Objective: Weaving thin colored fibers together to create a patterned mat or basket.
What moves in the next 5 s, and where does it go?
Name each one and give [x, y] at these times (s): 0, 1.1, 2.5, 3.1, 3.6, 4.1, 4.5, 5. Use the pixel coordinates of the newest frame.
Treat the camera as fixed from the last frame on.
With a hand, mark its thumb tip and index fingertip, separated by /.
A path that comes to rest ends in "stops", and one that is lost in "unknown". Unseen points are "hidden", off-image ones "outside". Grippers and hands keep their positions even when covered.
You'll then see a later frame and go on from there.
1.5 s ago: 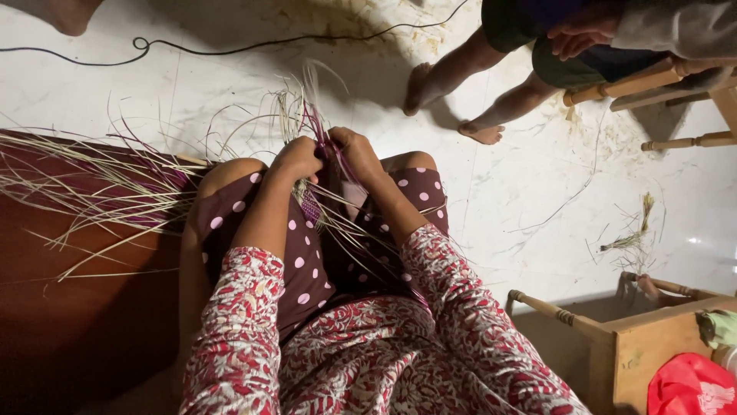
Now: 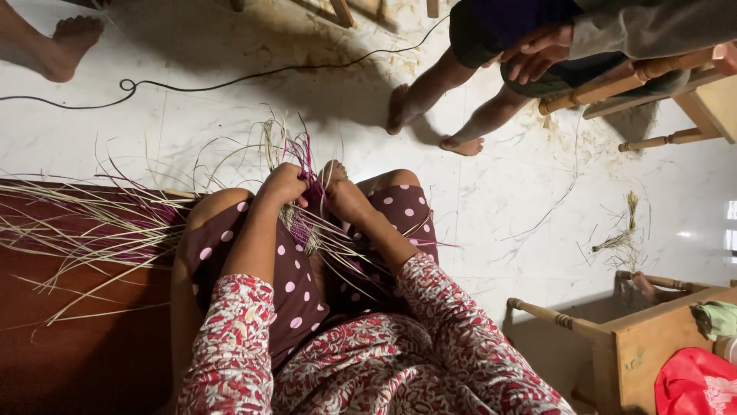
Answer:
purple and cream woven fiber piece: [302, 221] [303, 220] [303, 217] [303, 218] [302, 219] [309, 199] [300, 195] [304, 204]
left hand: [312, 186]/[308, 190] [311, 186]/[306, 190] [308, 186]/[309, 188] [308, 184]/[308, 183] [309, 184]/[312, 183] [299, 148]/[303, 149] [312, 157]/[301, 152] [241, 98]/[243, 104]
right hand: [317, 193]/[318, 191] [325, 178]/[328, 176] [321, 180]/[322, 174] [315, 173]/[317, 171] [326, 170]/[325, 173] [323, 150]/[326, 141] [323, 191]/[319, 180] [390, 287]/[385, 284]

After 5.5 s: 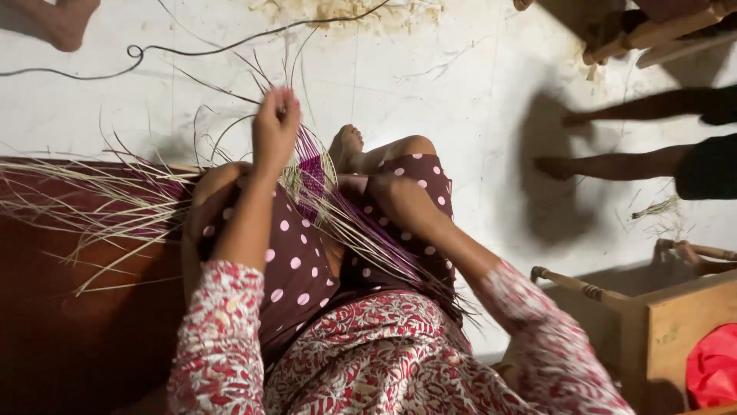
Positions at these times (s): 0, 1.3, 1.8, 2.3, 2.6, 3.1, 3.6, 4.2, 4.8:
purple and cream woven fiber piece: [311, 180] [305, 180] [302, 185] [306, 182] [303, 188] [296, 188] [299, 186] [321, 177] [308, 185]
left hand: [296, 100]/[290, 92] [328, 154]/[323, 154] [308, 145]/[298, 141] [307, 135]/[309, 135] [311, 151]/[311, 132] [312, 153]/[306, 154] [328, 138]/[325, 135] [345, 144]/[344, 137] [315, 171]/[304, 162]
right hand: [376, 195]/[376, 193] [327, 157]/[324, 159] [313, 153]/[310, 155] [315, 148]/[313, 158] [312, 151]/[311, 162] [330, 140]/[332, 146] [391, 108]/[394, 114] [462, 47]/[458, 55] [336, 129]/[336, 137]

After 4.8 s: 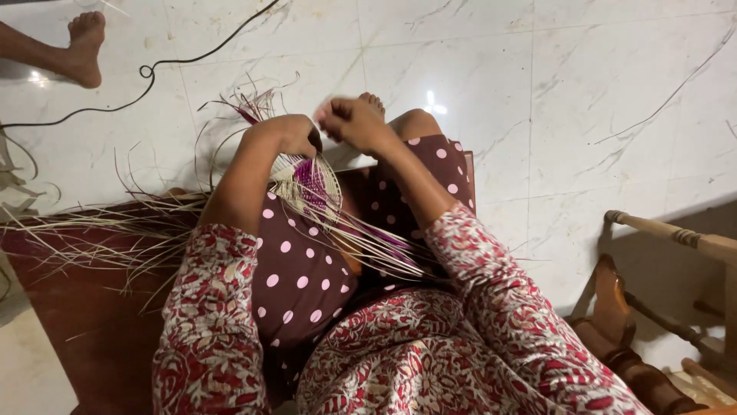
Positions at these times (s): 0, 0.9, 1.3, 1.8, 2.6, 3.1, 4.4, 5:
left hand: [317, 162]/[307, 152] [314, 156]/[305, 140] [319, 145]/[325, 148] [314, 150]/[313, 137] [315, 150]/[315, 147] [315, 133]/[315, 134] [322, 142]/[319, 142] [293, 174]/[296, 172]
right hand: [320, 119]/[323, 127] [381, 77]/[380, 99] [352, 51]/[345, 53] [321, 147]/[311, 151] [322, 139]/[328, 146] [388, 67]/[400, 90] [377, 69]/[371, 52] [316, 139]/[316, 142]

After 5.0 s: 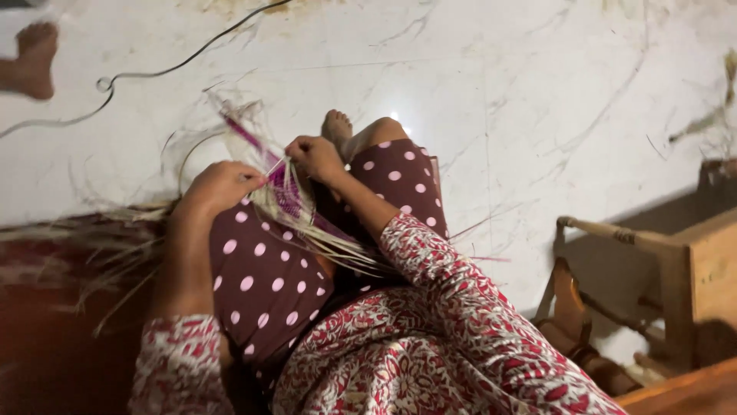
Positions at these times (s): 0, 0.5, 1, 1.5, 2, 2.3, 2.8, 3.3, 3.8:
left hand: [262, 181]/[265, 180] [259, 182]/[263, 180] [253, 184]/[256, 179] [166, 256]/[175, 248] [178, 280]/[183, 278] [161, 239]/[164, 238] [249, 194]/[248, 176] [250, 193]/[252, 184] [252, 193]/[255, 184]
right hand: [285, 149]/[284, 151] [286, 154]/[286, 160] [291, 163]/[284, 158] [295, 161]/[288, 158] [296, 164]/[290, 160] [294, 164]/[287, 160] [292, 160]/[286, 153] [294, 161]/[289, 154] [279, 168]/[276, 162]

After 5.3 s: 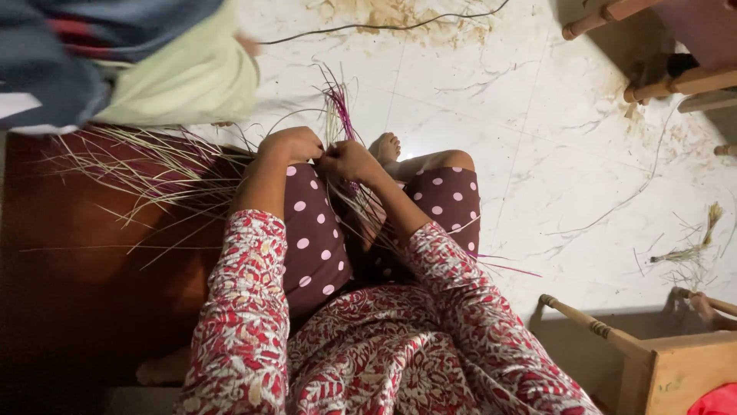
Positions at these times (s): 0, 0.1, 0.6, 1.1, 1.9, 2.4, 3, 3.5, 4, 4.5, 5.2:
right hand: [316, 161]/[322, 165] [311, 162]/[315, 168] [316, 167]/[326, 169] [326, 148]/[328, 158] [312, 164]/[315, 167] [328, 166]/[339, 174] [334, 155]/[339, 156] [329, 149]/[337, 152] [341, 146]/[345, 144] [325, 148]/[338, 149] [321, 169]/[333, 166]

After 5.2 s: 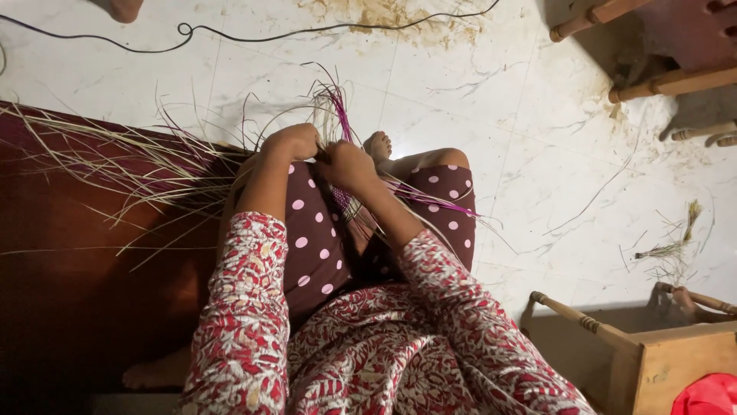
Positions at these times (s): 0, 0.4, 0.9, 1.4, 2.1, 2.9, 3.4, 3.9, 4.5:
left hand: [312, 151]/[313, 155] [315, 160]/[317, 156] [316, 156]/[316, 157] [325, 161]/[324, 159] [318, 156]/[314, 157] [323, 158]/[320, 154] stops
right hand: [316, 166]/[329, 163] [329, 146]/[331, 156] [322, 160]/[331, 159] [318, 163]/[320, 172] [327, 151]/[339, 152] [327, 165]/[337, 171] [326, 150]/[339, 150] [324, 168]/[339, 168] [331, 161]/[339, 171]

